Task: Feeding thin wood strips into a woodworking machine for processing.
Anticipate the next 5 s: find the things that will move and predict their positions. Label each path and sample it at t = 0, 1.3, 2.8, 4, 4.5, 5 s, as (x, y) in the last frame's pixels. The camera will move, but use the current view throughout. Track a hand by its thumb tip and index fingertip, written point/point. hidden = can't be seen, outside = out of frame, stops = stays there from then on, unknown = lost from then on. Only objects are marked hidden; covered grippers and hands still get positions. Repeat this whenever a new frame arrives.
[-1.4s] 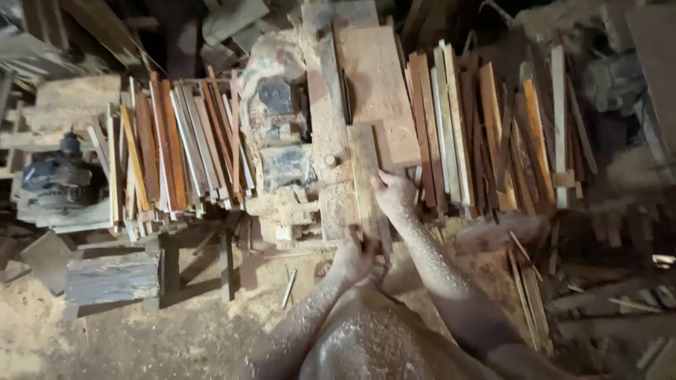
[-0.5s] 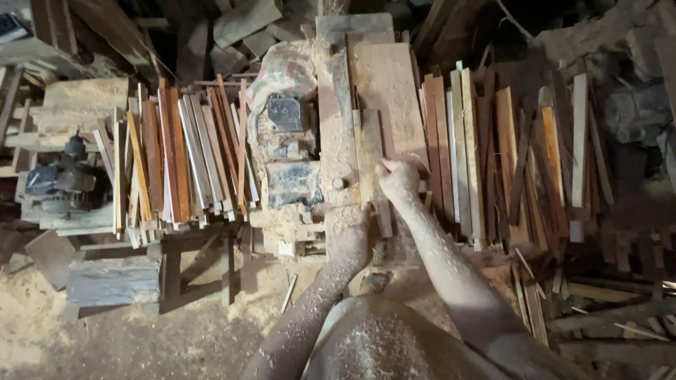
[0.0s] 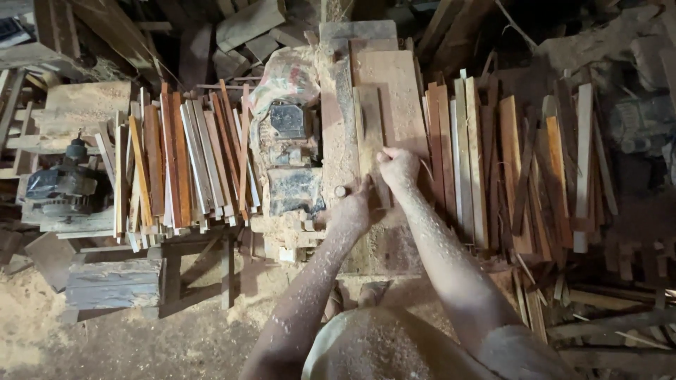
pale yellowish wood plank: (371, 146) (380, 223) (378, 209) (375, 217) (373, 206) (370, 176)
left hand: (385, 217)/(370, 179) (398, 288)/(383, 264) (380, 267)/(371, 242) (393, 275)/(378, 259) (373, 283)/(374, 248) (377, 249)/(371, 211)
right hand: (377, 154)/(382, 149) (383, 214)/(388, 210) (380, 216)/(393, 216) (376, 216)/(381, 211) (371, 203)/(378, 200) (374, 190)/(380, 185)

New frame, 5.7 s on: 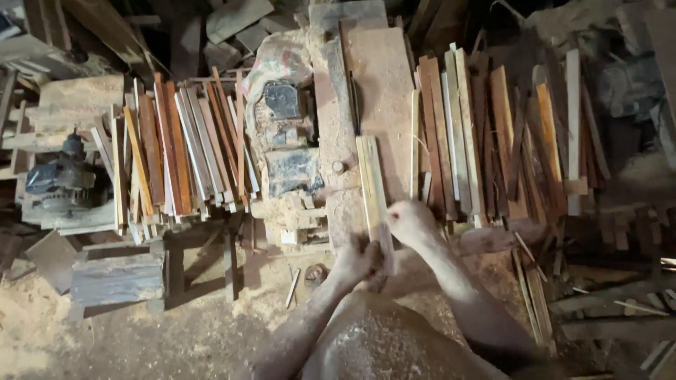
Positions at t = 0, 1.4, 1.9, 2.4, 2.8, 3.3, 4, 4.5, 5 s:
pale yellowish wood plank: (374, 201) (369, 187) (367, 162) (363, 132) (375, 202) (419, 175) (368, 193) (365, 175) (362, 154)
left hand: (375, 242)/(375, 249) (380, 260)/(373, 225) (367, 234)/(369, 194) (364, 201)/(364, 162) (382, 250)/(374, 246) (417, 208)/(409, 202) (390, 266)/(365, 236) (371, 251)/(372, 212) (373, 226)/(370, 188)
right hand: (386, 218)/(386, 221) (369, 180)/(375, 175) (366, 177)/(374, 172) (364, 146)/(372, 140) (370, 220)/(385, 216) (416, 183)/(422, 188) (358, 188)/(373, 192) (358, 168)/(369, 172) (367, 179)/(371, 177)

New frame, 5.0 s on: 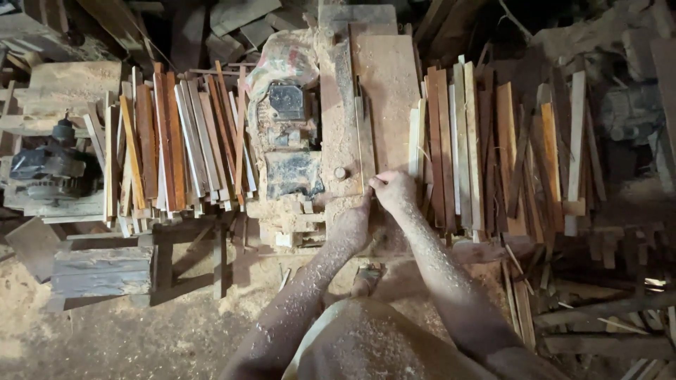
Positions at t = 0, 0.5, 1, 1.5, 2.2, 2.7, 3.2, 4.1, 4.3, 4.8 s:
pale yellowish wood plank: (365, 155) (363, 122) (378, 224) (384, 192) (369, 184) (367, 149) (367, 159) (389, 197) (343, 182) (161, 151)
thin cream wood strip: (421, 149) (421, 149) (421, 149) (421, 149) (421, 149) (421, 149) (421, 149) (404, 192) (361, 175) (190, 139)
thin whitish wood strip: (414, 153) (414, 153) (414, 153) (414, 153) (414, 153) (414, 153) (414, 153) (396, 188) (353, 177) (180, 145)
left hand: (373, 230)/(372, 191) (373, 188)/(366, 150) (380, 255)/(376, 259) (387, 255)/(384, 248) (368, 253)/(372, 222) (372, 230)/(371, 188) (385, 233)/(373, 206) (396, 251)/(387, 228) (352, 248)/(337, 219) (184, 201)/(163, 184)
right hand: (369, 181)/(372, 179) (366, 145)/(369, 144) (395, 238)/(384, 208) (380, 184)/(380, 181) (361, 176)/(368, 173) (362, 178)/(369, 175) (370, 192)/(374, 194) (397, 233)/(411, 217) (358, 248)/(367, 222) (208, 200)/(218, 185)

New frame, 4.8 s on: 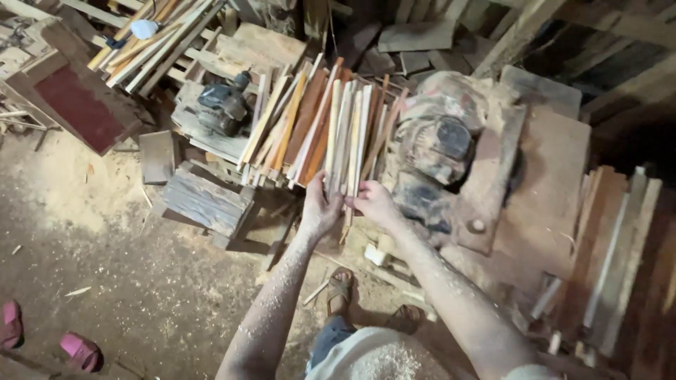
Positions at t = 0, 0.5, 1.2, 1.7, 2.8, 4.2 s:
pale yellowish wood plank: (336, 142) (299, 108) (305, 123) stops
thin cream wood strip: (360, 142) (317, 109) (315, 119) stops
thin whitish wood strip: (350, 144) (308, 110) (290, 123) stops
long tan wood plank: (630, 264) (630, 264) (630, 264) (630, 264) (547, 296) (489, 268)
left hand: (333, 192)/(321, 169) (308, 150)/(303, 141) (509, 259)/(510, 253) (636, 324)/(632, 302) outside/(533, 353) (463, 365)/(468, 318)
right hand: (344, 199)/(352, 188) (307, 154)/(323, 138) (491, 239)/(504, 221) (645, 306)/(664, 305) (553, 273)/(559, 267) (500, 257)/(505, 253)

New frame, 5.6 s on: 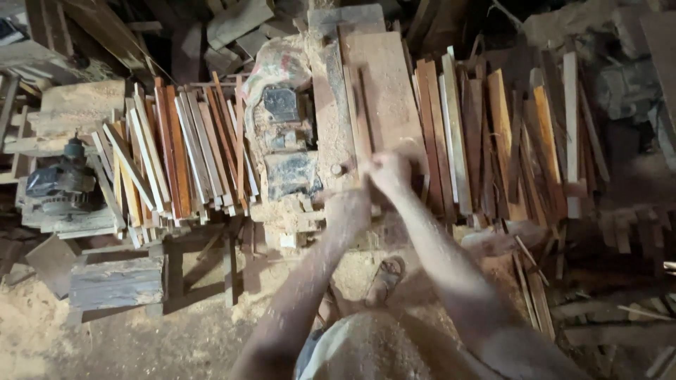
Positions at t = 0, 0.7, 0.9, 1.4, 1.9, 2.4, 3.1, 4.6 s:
long tan wood plank: (360, 137) (402, 144) (386, 200) (372, 214) (370, 202) (365, 169) (358, 129) (373, 211)
left hand: (366, 216)/(368, 193) (374, 243)/(363, 220) (391, 276)/(393, 278) (388, 294)/(379, 279) (389, 292)/(374, 252) (374, 257)/(369, 207) (373, 214)/(366, 169) (393, 278)/(385, 270)
right hand: (366, 165)/(368, 164) (387, 176)/(389, 162) (384, 182)/(388, 174) (363, 197)/(370, 191) (363, 184)/(368, 179) (360, 167)/(364, 163) (362, 162)/(370, 159) (360, 203)/(368, 193)

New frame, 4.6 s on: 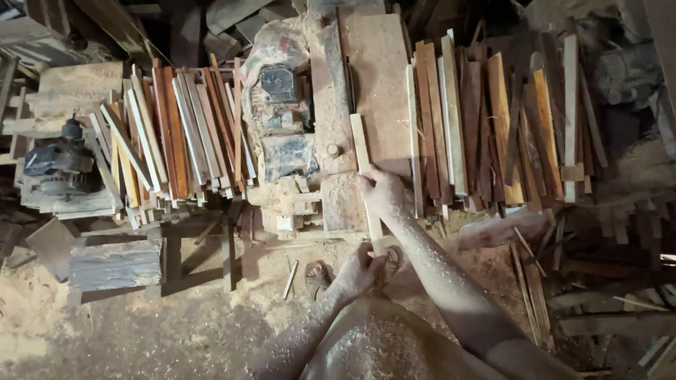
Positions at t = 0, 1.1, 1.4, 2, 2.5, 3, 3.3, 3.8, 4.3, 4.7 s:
long tan wood plank: (368, 187) (356, 150) (357, 132) (351, 101) (368, 209) (373, 171) (362, 189) (360, 176) (354, 144) (352, 117)
left hand: (387, 255)/(379, 248) (360, 228)/(367, 190) (367, 222)/(363, 177) (363, 178)/(356, 140) (377, 258)/(378, 272) (386, 249)/(382, 230) (387, 275)/(374, 248) (370, 260)/(367, 222) (377, 235)/(362, 186) (361, 199)/(364, 159)
right hand: (354, 178)/(363, 168) (344, 139)/(350, 140) (362, 164)/(365, 163) (357, 133)/(359, 132) (381, 222)/(372, 199) (367, 154)/(372, 154) (353, 176)/(360, 171) (353, 162)/(359, 157) (352, 140)/(358, 139) (357, 151)/(359, 150)

